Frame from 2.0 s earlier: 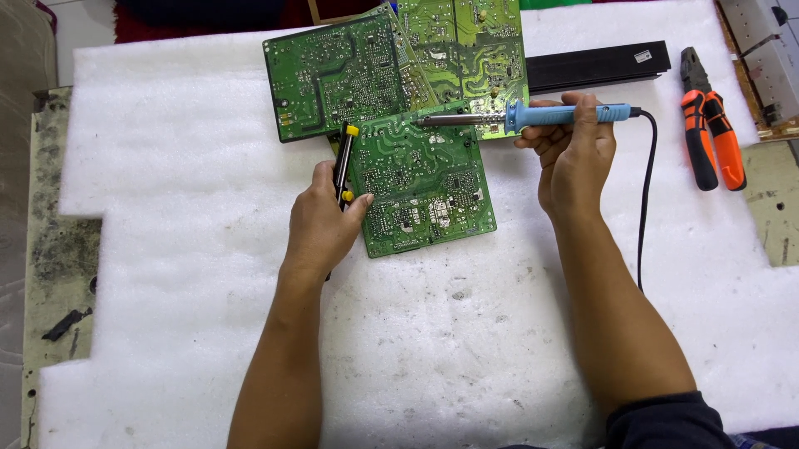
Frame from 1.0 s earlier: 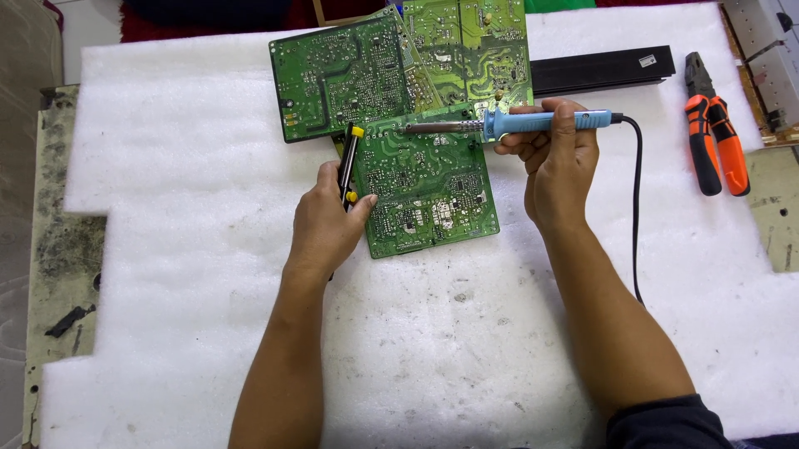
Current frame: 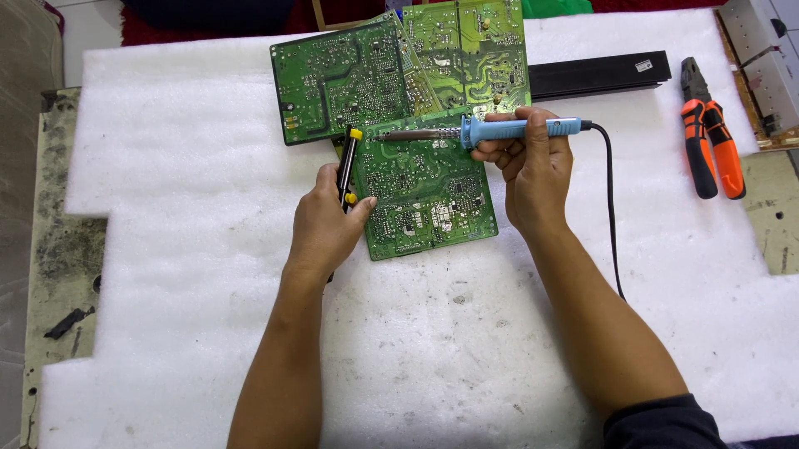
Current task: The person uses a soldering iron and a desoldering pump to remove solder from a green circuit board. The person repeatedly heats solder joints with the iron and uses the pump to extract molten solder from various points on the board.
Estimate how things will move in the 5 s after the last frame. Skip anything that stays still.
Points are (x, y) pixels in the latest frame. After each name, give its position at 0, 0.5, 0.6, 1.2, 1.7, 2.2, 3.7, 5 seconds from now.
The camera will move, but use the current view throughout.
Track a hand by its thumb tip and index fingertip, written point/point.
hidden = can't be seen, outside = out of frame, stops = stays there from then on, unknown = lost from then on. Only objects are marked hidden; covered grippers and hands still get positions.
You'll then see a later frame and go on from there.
blue soldering iron: (484, 131) (486, 130) (489, 129) (481, 140) (519, 137) (533, 137) (560, 143) (569, 138)
black and yellow desoldering pump: (345, 187) (344, 187) (344, 188) (344, 187) (342, 188) (297, 177) (325, 174) (317, 171)
left hand: (370, 202)/(345, 173) (371, 203)/(345, 173) (371, 203)/(345, 173) (371, 202)/(345, 172) (372, 200)/(340, 174) (324, 173)/(306, 156) (355, 168)/(351, 167) (344, 163)/(340, 161)
right hand: (541, 117)/(521, 112) (541, 116)/(523, 110) (544, 118)/(525, 110) (535, 122)/(516, 118) (580, 114)/(557, 111) (595, 109)/(571, 111) (607, 103)/(593, 109) (628, 96)/(604, 108)

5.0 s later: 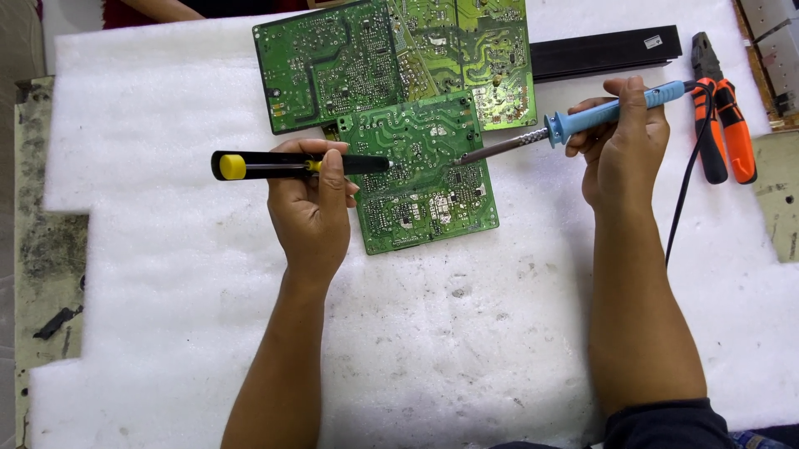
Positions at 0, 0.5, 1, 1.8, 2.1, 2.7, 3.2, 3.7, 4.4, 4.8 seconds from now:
blue soldering iron: (573, 123) (577, 122) (593, 120) (564, 122) (576, 118) (569, 129) (588, 125) (565, 124) (566, 130) (576, 122)
left hand: (333, 155)/(328, 153) (344, 158)/(341, 153) (344, 160)/(342, 154) (317, 144)/(307, 140) (314, 146)/(297, 137) (342, 156)/(321, 149) (349, 157)/(336, 147) stops
right hand: (638, 77)/(610, 90) (642, 77)/(616, 89) (659, 77)/(629, 87) (629, 80)/(604, 92) (642, 82)/(615, 86) (591, 101)/(602, 95) (606, 95)/(619, 91) (589, 96)/(597, 95) (588, 98)/(598, 93) (604, 92)/(612, 92)

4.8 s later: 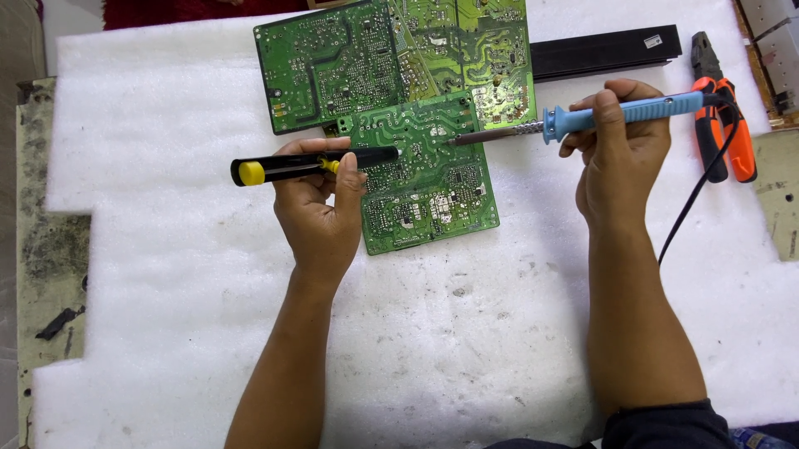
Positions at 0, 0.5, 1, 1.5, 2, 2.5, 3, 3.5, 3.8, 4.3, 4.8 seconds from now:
blue soldering iron: (577, 121) (560, 123) (565, 124) (552, 130) (564, 127) (542, 129) (544, 132) (535, 131) (543, 128) (579, 148) (539, 173)
black and yellow desoldering pump: (317, 163) (320, 163) (322, 163) (329, 166) (329, 166) (296, 159) (297, 161) (296, 160) (278, 159) (318, 167) (320, 171)
left hand: (350, 158)/(334, 147) (352, 157)/(339, 147) (355, 157)/(339, 145) (357, 162)/(334, 147) (364, 164)/(349, 149) (323, 155)/(299, 142) (324, 154)/(301, 144) (323, 157)/(299, 142) (304, 152)/(281, 137) (351, 167)/(329, 147) (360, 174)/(332, 150)
right hand: (604, 90)/(612, 91) (586, 93)/(590, 93) (591, 90)/(594, 93) (577, 96)/(578, 94) (587, 91)/(588, 94) (568, 97)/(568, 95) (568, 98)/(568, 96) (558, 100)/(557, 98) (570, 97)/(567, 96) (614, 109)/(615, 104) (557, 148)/(569, 132)

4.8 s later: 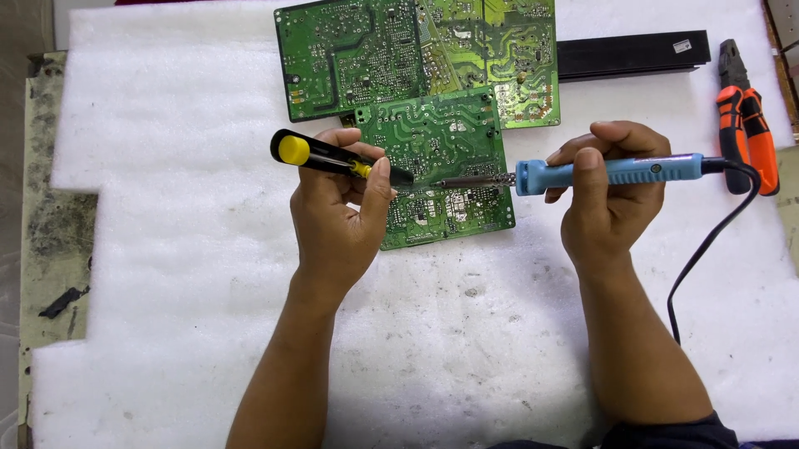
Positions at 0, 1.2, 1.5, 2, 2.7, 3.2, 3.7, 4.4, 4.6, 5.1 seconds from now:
blue soldering iron: (568, 176) (606, 166) (571, 192) (594, 160) (603, 118) (604, 119) (533, 126) (513, 134) (518, 128) (504, 135)
black and yellow desoldering pump: (343, 162) (357, 165) (365, 168) (381, 172) (347, 166) (297, 149) (296, 150) (262, 139) stops
left hand: (383, 167)/(357, 141) (398, 173)/(371, 146) (406, 177)/(380, 149) (418, 180)/(391, 152) (388, 167)/(359, 142) (303, 134)/(289, 126) (291, 128)/(273, 122) (282, 127)/(238, 107) (284, 128)/(236, 107) (291, 127)/(237, 103)
right hand: (590, 150)/(603, 135) (631, 137)/(648, 124) (536, 183)/(588, 156) (569, 153)/(588, 139) (643, 92)/(622, 105) (642, 91)/(622, 102) (585, 112)/(552, 113) (560, 121)/(530, 118) (567, 117)/(537, 113) (550, 121)/(521, 117)

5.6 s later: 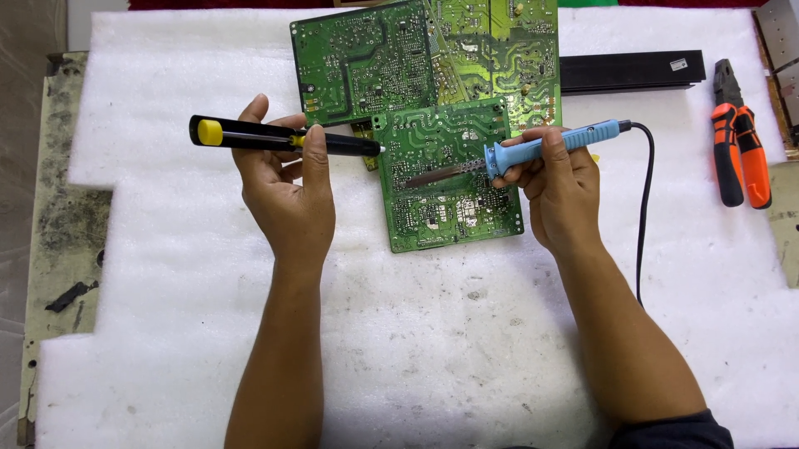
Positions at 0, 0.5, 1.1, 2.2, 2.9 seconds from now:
blue soldering iron: (517, 155) (506, 160) (545, 156) (532, 154) (571, 132)
black and yellow desoldering pump: (287, 140) (296, 142) (316, 147) (325, 150) (324, 148)
left hand: (314, 131)/(261, 104) (326, 136)/(273, 105) (343, 146)/(292, 110) (355, 151)/(314, 117) (359, 153)/(324, 120)
right hand: (558, 133)/(529, 135) (544, 138)/(516, 145) (581, 127)/(551, 136) (573, 127)/(545, 134) (613, 114)/(595, 114)

